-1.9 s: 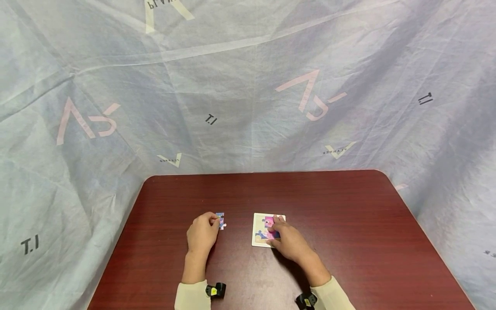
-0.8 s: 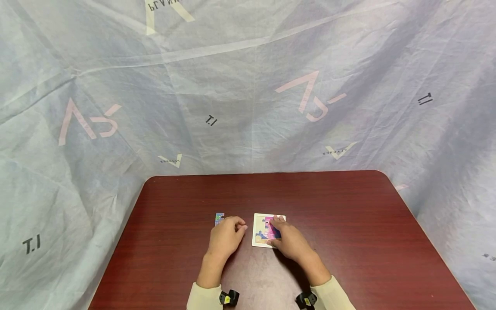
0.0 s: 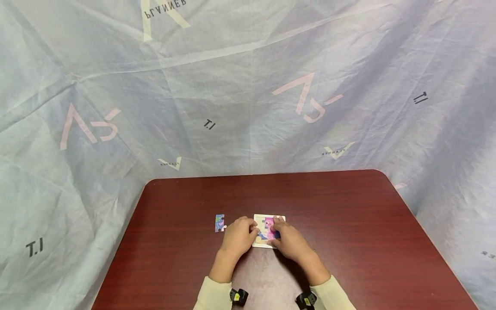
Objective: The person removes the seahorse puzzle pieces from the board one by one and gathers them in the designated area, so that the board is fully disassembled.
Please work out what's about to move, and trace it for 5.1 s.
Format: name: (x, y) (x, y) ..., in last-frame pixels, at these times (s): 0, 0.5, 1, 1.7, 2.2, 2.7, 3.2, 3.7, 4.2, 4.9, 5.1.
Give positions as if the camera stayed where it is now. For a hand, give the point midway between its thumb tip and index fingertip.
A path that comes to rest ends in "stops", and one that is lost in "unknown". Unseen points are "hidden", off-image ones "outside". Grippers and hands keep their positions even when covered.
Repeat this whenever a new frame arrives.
left hand: (260, 229) (264, 232) (265, 231) (267, 224) (267, 225) (267, 225) (267, 223) (267, 222) (268, 221) (271, 219) (272, 219)

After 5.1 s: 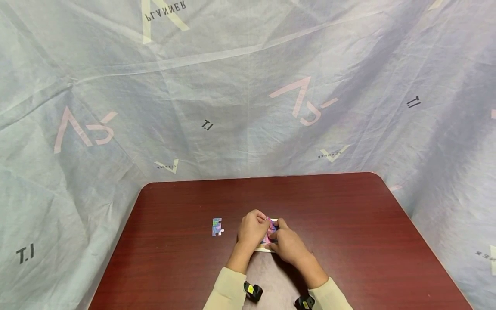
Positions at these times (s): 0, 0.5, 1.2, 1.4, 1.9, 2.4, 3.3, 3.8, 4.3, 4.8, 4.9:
pink seahorse head puzzle piece: (270, 223) (271, 222) (271, 221) (271, 221) (272, 221) (270, 222) (265, 221) (264, 219) (260, 218) (254, 218) (252, 218)
left hand: (270, 221) (271, 221) (274, 218) (274, 216) (274, 216) (275, 220) (270, 219) (267, 218) (262, 217) (258, 217) (256, 217)

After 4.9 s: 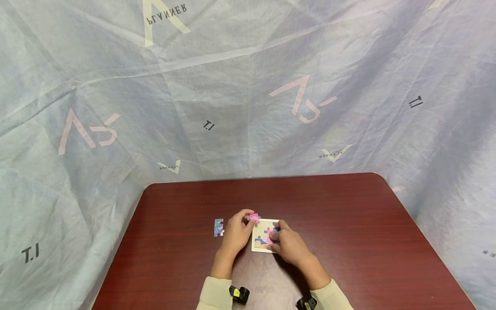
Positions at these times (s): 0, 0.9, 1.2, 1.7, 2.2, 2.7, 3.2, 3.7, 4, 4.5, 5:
pink seahorse head puzzle piece: (253, 218) (243, 219) (240, 219) (234, 216) (228, 216) (226, 217) (227, 219) stops
left hand: (257, 217) (247, 217) (243, 217) (236, 216) (231, 215) (225, 211) (227, 214) (229, 216) stops

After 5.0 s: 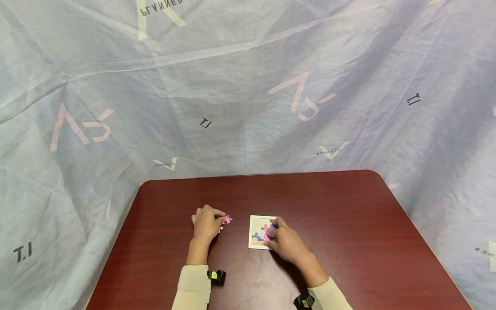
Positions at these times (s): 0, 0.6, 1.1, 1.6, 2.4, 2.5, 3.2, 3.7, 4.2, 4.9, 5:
left hand: (228, 216) (228, 216) (239, 217) (254, 223) (266, 230) stops

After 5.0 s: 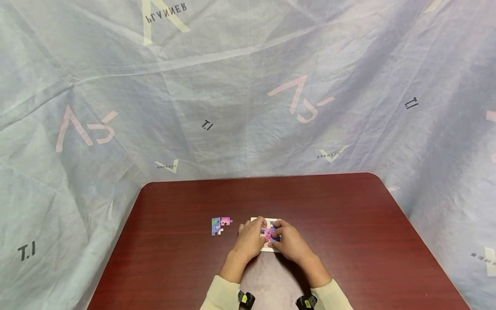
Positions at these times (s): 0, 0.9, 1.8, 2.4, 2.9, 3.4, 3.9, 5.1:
pink seahorse body puzzle piece: (267, 232) (268, 233) (267, 234) (267, 234) (265, 233) (264, 234) (261, 232) (240, 226)
left hand: (269, 233) (270, 233) (269, 234) (268, 234) (267, 232) (264, 231) (262, 230) (242, 223)

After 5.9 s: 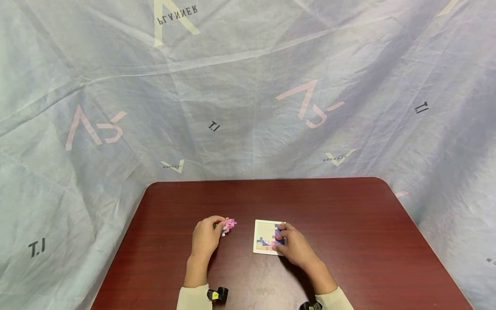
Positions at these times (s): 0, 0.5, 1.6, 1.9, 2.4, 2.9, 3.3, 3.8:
left hand: (228, 221) (230, 224) (230, 226) (230, 226) (236, 222) (257, 234) (263, 240) (264, 242)

